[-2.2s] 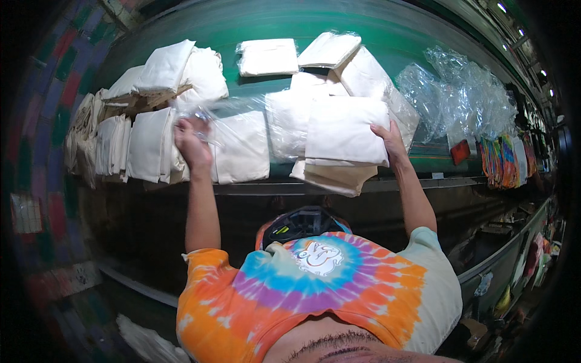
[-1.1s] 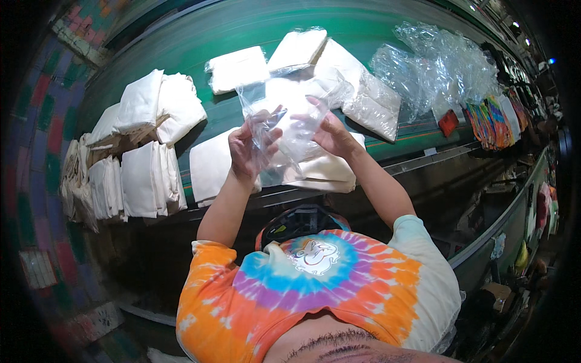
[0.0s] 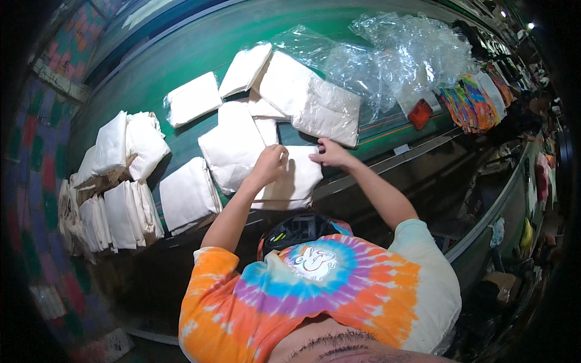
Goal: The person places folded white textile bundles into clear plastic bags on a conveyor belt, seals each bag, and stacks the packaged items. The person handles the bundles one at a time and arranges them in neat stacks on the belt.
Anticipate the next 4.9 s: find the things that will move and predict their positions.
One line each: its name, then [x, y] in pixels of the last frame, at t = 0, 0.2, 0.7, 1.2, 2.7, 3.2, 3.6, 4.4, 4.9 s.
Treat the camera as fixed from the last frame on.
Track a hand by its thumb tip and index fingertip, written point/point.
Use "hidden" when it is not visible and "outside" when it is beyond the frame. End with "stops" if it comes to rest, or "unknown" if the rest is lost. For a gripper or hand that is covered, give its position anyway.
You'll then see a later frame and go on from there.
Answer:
folded white cloth: [292, 174] [291, 175] [290, 170] [235, 134] [182, 195] stops
folded white cloth: [283, 204] [283, 204] [286, 203] [236, 184] hidden hidden hidden hidden hidden
folded white cloth: [231, 154] [231, 154] [231, 154] [231, 154] [265, 159] [271, 158] [276, 157] [273, 159] [271, 174]
clear plastic bag: [231, 158] [231, 158] [231, 158] [231, 158] [265, 168] [273, 168] [280, 167] [277, 167] [264, 179]
left hand: [285, 158]/[285, 152] [282, 162]/[284, 157] [272, 160]/[272, 148] [172, 174]/[172, 168] [280, 193]/[275, 190] [271, 182]/[272, 171] [283, 178]/[277, 155] [286, 177]/[284, 177] [253, 154]/[255, 162]
right hand: [310, 156]/[318, 142] [303, 158]/[306, 152] [306, 161]/[318, 139] [281, 115]/[300, 91] [293, 168]/[297, 158] [287, 179]/[293, 181] [288, 174]/[295, 174] [297, 168]/[296, 166] [280, 164]/[287, 153]

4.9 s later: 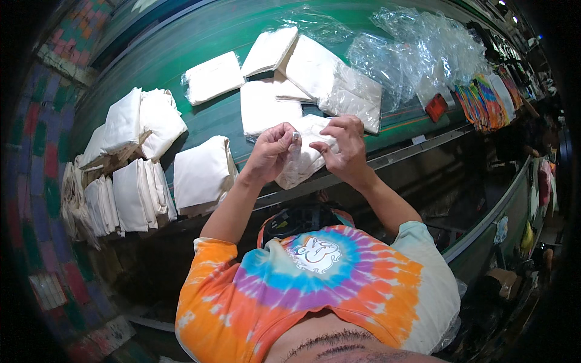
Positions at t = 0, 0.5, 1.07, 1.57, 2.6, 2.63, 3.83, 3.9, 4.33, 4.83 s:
clear plastic bag: [303, 154] [303, 156] [300, 154] [304, 163] [299, 148] [299, 148] [316, 174] [317, 171] [319, 168] [314, 152]
left hand: [290, 130]/[291, 139] [292, 140]/[294, 145] [283, 134]/[282, 137] [302, 156]/[294, 140] [292, 160]/[292, 159] [292, 159]/[292, 158] [292, 150]/[290, 148] [289, 144]/[286, 139] [291, 139]/[283, 132] [281, 121]/[286, 122]
right hand: [316, 141]/[326, 130] [310, 143]/[318, 126] [321, 143]/[331, 113] [319, 151]/[314, 108] [308, 158]/[299, 146] [306, 157]/[299, 146] [342, 173]/[341, 170] [350, 178]/[347, 176] [347, 195]/[351, 192] [334, 156]/[331, 151]

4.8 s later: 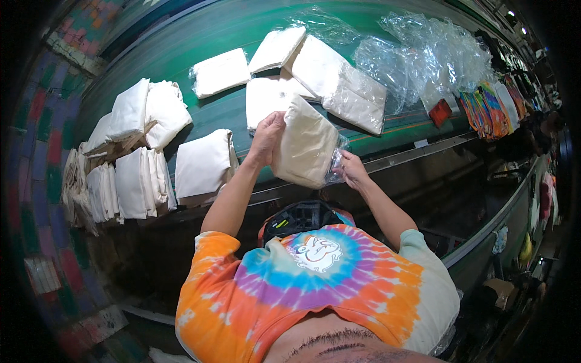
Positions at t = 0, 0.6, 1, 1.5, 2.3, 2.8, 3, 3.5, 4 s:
folded white cloth: [305, 143] [292, 141] [289, 123] [255, 128] [206, 157] stops
clear plastic bag: [316, 150] [296, 144] [196, 130] [111, 138] [272, 111] [339, 136] [347, 138] [385, 63] [390, 131]
folded white cloth: [264, 98] [264, 98] [264, 98] [264, 98] [264, 98] [264, 98] [264, 98] [282, 99] [307, 134]
clear plastic bag: [262, 102] [262, 102] [262, 102] [262, 102] [262, 102] [262, 102] [262, 102] [285, 100] [311, 133]
left hand: [284, 116]/[290, 118] [249, 130]/[254, 136] [163, 134]/[156, 131] [89, 189]/[82, 157] [222, 116]/[238, 114] [276, 125]/[280, 130] [274, 120]/[279, 129] [271, 115]/[269, 117] [270, 152]/[281, 145]
right hand: [336, 155]/[333, 150] [324, 143]/[318, 130] [326, 124]/[321, 113] [290, 118]/[285, 110] [342, 96]/[309, 92] [362, 133]/[354, 106] [366, 126]/[363, 120] [403, 103]/[403, 90] [332, 130]/[331, 126]

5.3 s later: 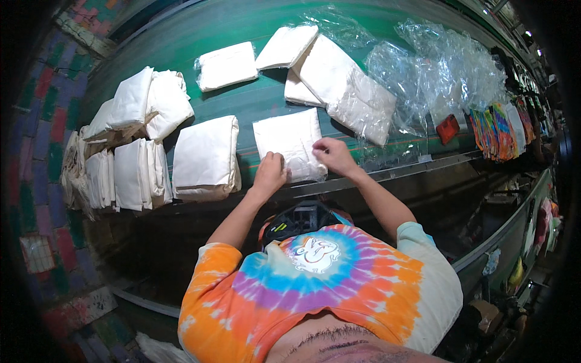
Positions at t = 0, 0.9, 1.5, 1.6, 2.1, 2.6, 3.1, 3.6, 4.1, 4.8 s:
folded white cloth: [290, 144] [293, 140] [291, 142] [291, 141] [291, 142] [291, 140] [292, 138] [292, 143] [292, 153] [292, 158]
clear plastic bag: [294, 152] [295, 148] [293, 149] [294, 149] [296, 150] [298, 147] [299, 148] [305, 162] [303, 169] [298, 166]
left hand: [288, 171]/[282, 162] [294, 155]/[286, 135] [288, 146]/[283, 135] [288, 149]/[289, 145] [288, 150]/[289, 154] [293, 149]/[294, 154] [296, 146]/[297, 150] [307, 149]/[305, 157] [307, 156]/[307, 161] [304, 178]/[303, 166]
right hand: [314, 151]/[316, 146] [302, 154]/[305, 146] [298, 158]/[300, 146] [302, 158]/[305, 145] [309, 155]/[313, 149] [303, 155]/[308, 141] [311, 162]/[310, 160] [324, 174]/[316, 173] [320, 182]/[315, 182] [311, 172]/[310, 169]

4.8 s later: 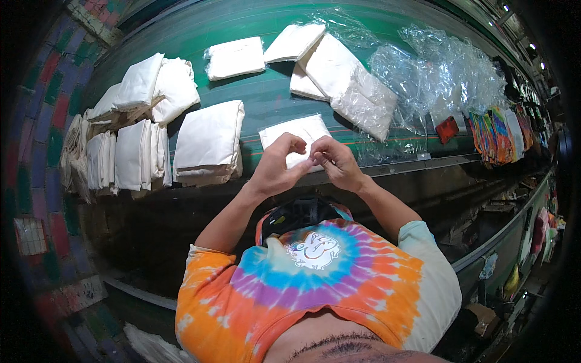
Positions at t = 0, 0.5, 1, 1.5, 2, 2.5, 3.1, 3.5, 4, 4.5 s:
folded white cloth: [297, 138] [294, 138] [297, 138] [300, 138] [301, 143] [298, 120] [298, 145] [302, 146] [288, 138] [299, 115]
clear plastic bag: [302, 145] [300, 141] [303, 140] [303, 139] [301, 145] [307, 125] [308, 149] [313, 147] [294, 136] [139, 126]
left hand: [307, 161]/[306, 149] [305, 160]/[303, 159] [305, 160]/[300, 157] [308, 161]/[301, 158] [293, 149]/[284, 140] [305, 111]/[303, 112] [268, 127]/[259, 124] [265, 126]/[278, 127] [216, 124]/[234, 121] [86, 170]/[86, 151]
right hand: [314, 155]/[313, 153] [311, 158]/[311, 138] [318, 156]/[312, 152] [320, 159]/[311, 152] [318, 160]/[309, 152] [319, 144]/[322, 140] [319, 148]/[323, 148] [328, 143]/[333, 132] [325, 132]/[325, 107] [325, 96]/[326, 84]

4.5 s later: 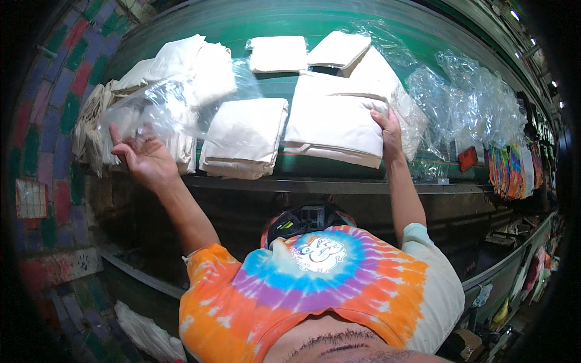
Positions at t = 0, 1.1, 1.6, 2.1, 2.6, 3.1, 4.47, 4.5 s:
folded white cloth: [336, 123] [228, 132] stops
clear plastic bag: [177, 107] [320, 108] [408, 95] [429, 99] stops
white cloth in clear plastic bag: [409, 123] [409, 123] [409, 123] [409, 123] [415, 126] [377, 109] [364, 140] [364, 140]
left hand: [111, 145]/[113, 124] [247, 81]/[277, 67] [309, 104]/[317, 100] [360, 123]/[358, 122] [389, 118]/[374, 111] [345, 119]/[335, 116] [349, 164]/[354, 144] [350, 163]/[354, 142]
right hand: [372, 112]/[372, 99] [360, 111]/[350, 108] [446, 111]/[446, 110] [458, 131]/[457, 129] [428, 136]/[432, 132] [402, 148]/[404, 145] [362, 161]/[365, 152] [362, 159]/[366, 151]

